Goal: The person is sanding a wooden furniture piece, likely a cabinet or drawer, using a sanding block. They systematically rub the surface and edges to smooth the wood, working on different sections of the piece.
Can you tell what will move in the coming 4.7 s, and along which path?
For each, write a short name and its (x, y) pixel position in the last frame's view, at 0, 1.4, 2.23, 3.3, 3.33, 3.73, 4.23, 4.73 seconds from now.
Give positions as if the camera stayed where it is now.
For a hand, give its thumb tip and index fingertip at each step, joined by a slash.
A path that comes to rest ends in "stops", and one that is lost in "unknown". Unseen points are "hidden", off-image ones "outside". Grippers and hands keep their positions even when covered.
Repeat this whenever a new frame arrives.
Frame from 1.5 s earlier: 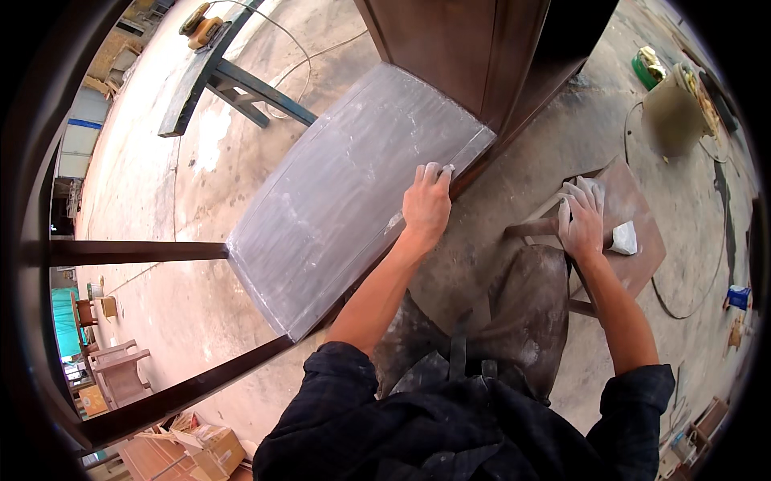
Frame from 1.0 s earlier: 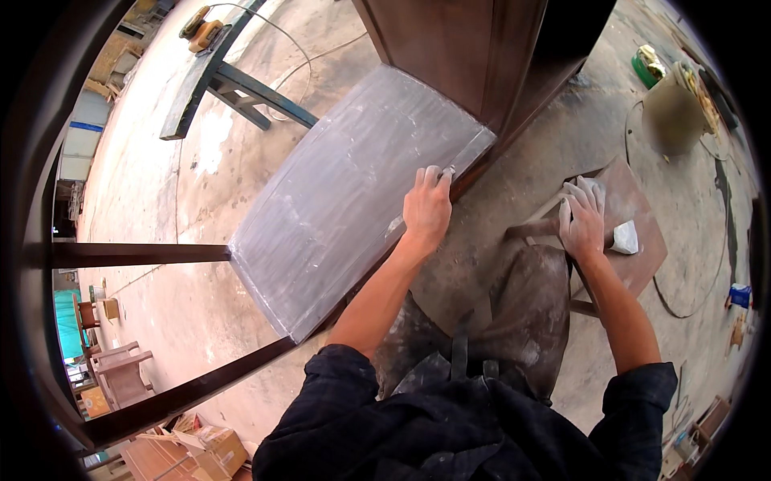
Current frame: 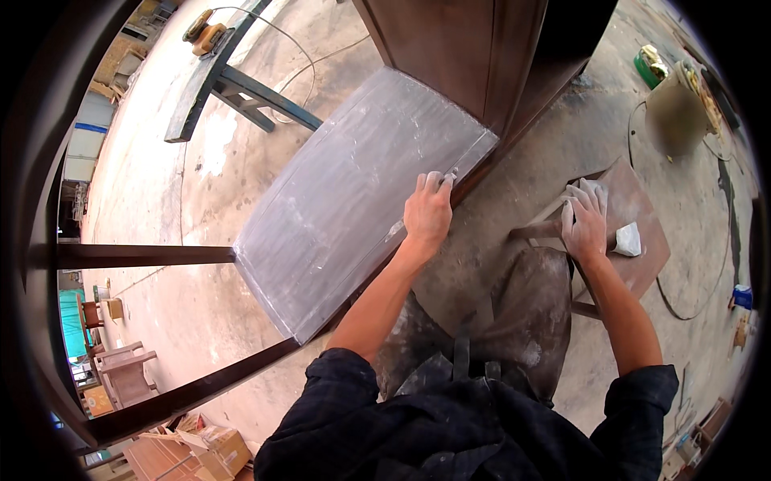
thin yellow scraper blade: (420, 204) (495, 259) (610, 287) stops
crumpled grey sandpaper piece: (626, 240) (626, 240) (623, 235) (491, 307) (483, 310) (586, 202) (397, 316) (479, 298)
left hand: (444, 191)/(450, 176) (481, 234)/(487, 225) (394, 321)/(403, 309) (481, 306)/(484, 298) (473, 308)/(476, 302) (299, 291)/(319, 266) (376, 305)/(395, 293) (388, 337)/(403, 326)
right hand: (569, 204)/(568, 198) (511, 286)/(511, 266) (613, 236)/(639, 229) (513, 298)/(504, 300) (506, 299)/(497, 301) (520, 199)/(503, 201) (434, 282)/(413, 288) (517, 266)/(501, 267)

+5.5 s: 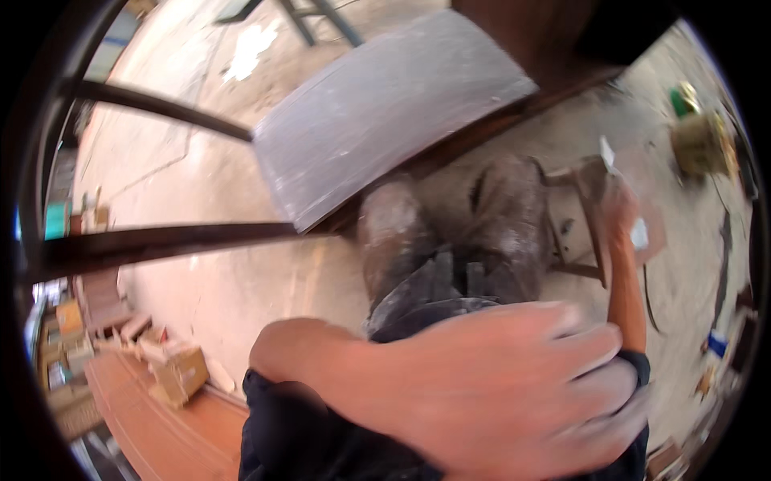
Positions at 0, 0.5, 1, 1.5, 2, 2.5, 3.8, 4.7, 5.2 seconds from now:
flat grey sandpaper sheet: (607, 155) (516, 206) (494, 217) (461, 203) (460, 225) (462, 221) (523, 98) (529, 91) (514, 102)
left hand: (516, 412)/(531, 393) (477, 285)/(510, 254) (473, 215)/(480, 217) (442, 206)/(443, 202) (427, 202)/(440, 217) (430, 198)/(438, 211) (342, 150)/(330, 133) stops
right hand: (605, 184)/(612, 172) (542, 215)/(541, 199) (511, 234)/(515, 219) (484, 209)/(470, 215) (485, 220)/(476, 228) (476, 214)/(453, 207) (510, 110)/(515, 93) (523, 99)/(526, 84) (508, 113)/(512, 94)

